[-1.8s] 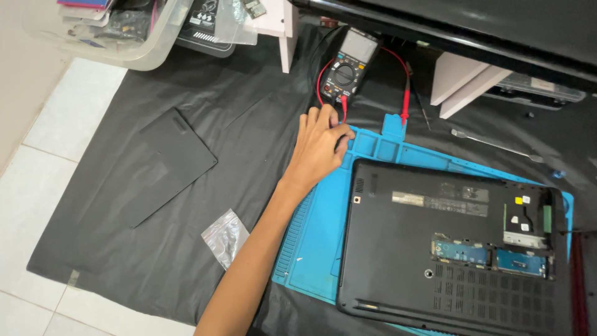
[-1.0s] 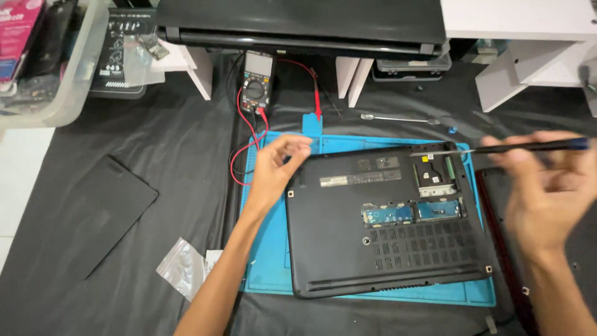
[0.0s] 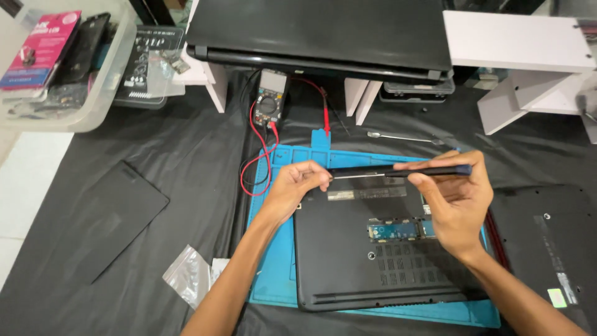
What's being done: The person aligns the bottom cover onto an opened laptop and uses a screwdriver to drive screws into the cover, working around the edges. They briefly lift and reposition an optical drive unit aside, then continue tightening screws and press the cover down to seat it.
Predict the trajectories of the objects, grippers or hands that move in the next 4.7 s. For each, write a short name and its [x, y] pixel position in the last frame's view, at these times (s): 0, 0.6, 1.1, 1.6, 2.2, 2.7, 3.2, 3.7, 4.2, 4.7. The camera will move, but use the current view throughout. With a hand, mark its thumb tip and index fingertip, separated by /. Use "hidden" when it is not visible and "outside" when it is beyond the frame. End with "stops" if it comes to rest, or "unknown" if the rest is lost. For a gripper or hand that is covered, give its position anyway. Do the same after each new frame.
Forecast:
black laptop with open underside bays: [392, 238] [382, 237] [364, 234] [362, 236] [364, 237] [364, 235] [367, 236] [380, 231] [385, 230] [388, 228]
black screwdriver with blue cap: [403, 173] [559, 149] [534, 140] [533, 139] [524, 135] [520, 142] [523, 142] [548, 135] [502, 198] [501, 200]
left hand: [325, 176]/[327, 179] [359, 179]/[360, 159] [444, 165]/[448, 156] [438, 159]/[440, 159] [437, 164]/[441, 160] [436, 164]/[438, 160] [436, 163]/[439, 160] [442, 165]/[447, 159] [353, 195]/[334, 163] [358, 201]/[336, 163]
right hand: [417, 176]/[436, 166] [557, 151]/outside [544, 140]/[588, 121] [528, 140]/[577, 118] [530, 131]/[560, 117] [528, 130]/[562, 116] [530, 132]/[560, 121] [535, 137]/[575, 122] [487, 194]/[489, 175] [484, 198]/[482, 182]

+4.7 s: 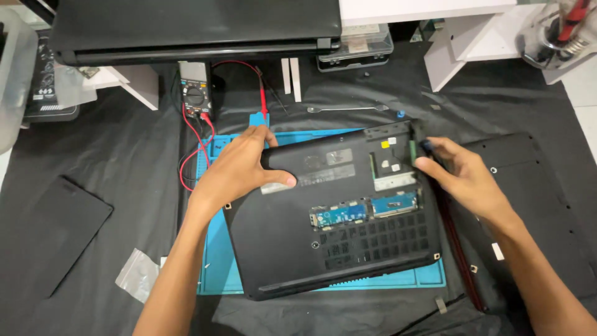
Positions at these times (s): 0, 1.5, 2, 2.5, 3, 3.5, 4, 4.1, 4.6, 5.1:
black laptop with open underside bays: [331, 207] [325, 203] [320, 205] [323, 210] [316, 220] stops
black screwdriver with blue cap: [439, 162] [468, 157] [435, 160] [420, 161] [400, 151] [362, 138] [328, 157] [324, 160] [324, 160] [330, 155]
left hand: [292, 186]/[268, 147] [232, 180]/[230, 160] [232, 154]/[226, 146] [235, 178]/[223, 161] [212, 149]/[211, 142] [229, 156]/[224, 153] [261, 178]/[260, 172] [260, 179]/[259, 174] [255, 178]/[260, 177] [261, 181]/[264, 180]
right hand: [423, 163]/[423, 146] [442, 142]/[451, 143] [406, 140]/[406, 137] [395, 155]/[405, 139] [381, 143]/[379, 123] [366, 139]/[381, 124] [342, 158]/[356, 143] [339, 160]/[352, 147] [337, 160]/[349, 149] [338, 151]/[356, 144]

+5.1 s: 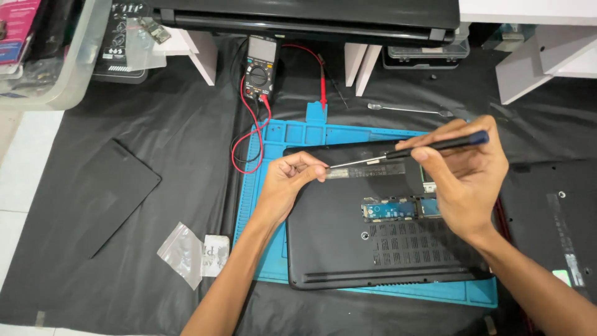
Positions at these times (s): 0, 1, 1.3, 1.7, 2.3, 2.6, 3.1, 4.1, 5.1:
black screwdriver with blue cap: [410, 151] [438, 105] [438, 103] [429, 104] [422, 113] [416, 111] [409, 114] [422, 113] [412, 100]
left hand: [321, 169]/[324, 169] [326, 168]/[330, 150] [325, 166]/[330, 151] [325, 166]/[332, 153] [327, 169]/[334, 157] stops
right hand: [420, 148]/[443, 143] [451, 101]/[482, 81] [432, 99]/[469, 73] [437, 94]/[463, 77] [428, 101]/[455, 85] [423, 95]/[448, 78] [399, 107]/[420, 88] [421, 105]/[456, 83] [431, 94]/[465, 81]

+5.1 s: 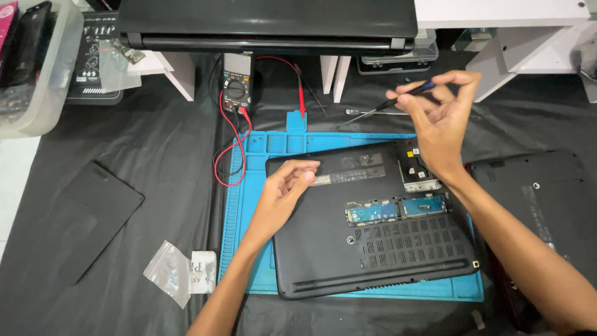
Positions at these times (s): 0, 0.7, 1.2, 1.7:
black laptop with open underside bays: [371, 217] [356, 217] stops
flat black plastic cover panel: [84, 219] [84, 219] [88, 214] [145, 187]
left hand: [311, 177]/[317, 165] [301, 177]/[305, 165] [135, 211]/[97, 191] [168, 219]/[148, 197]
right hand: [405, 98]/[436, 84] [345, 146]/[343, 138] [189, 213]/[187, 204] [188, 207]/[171, 175]

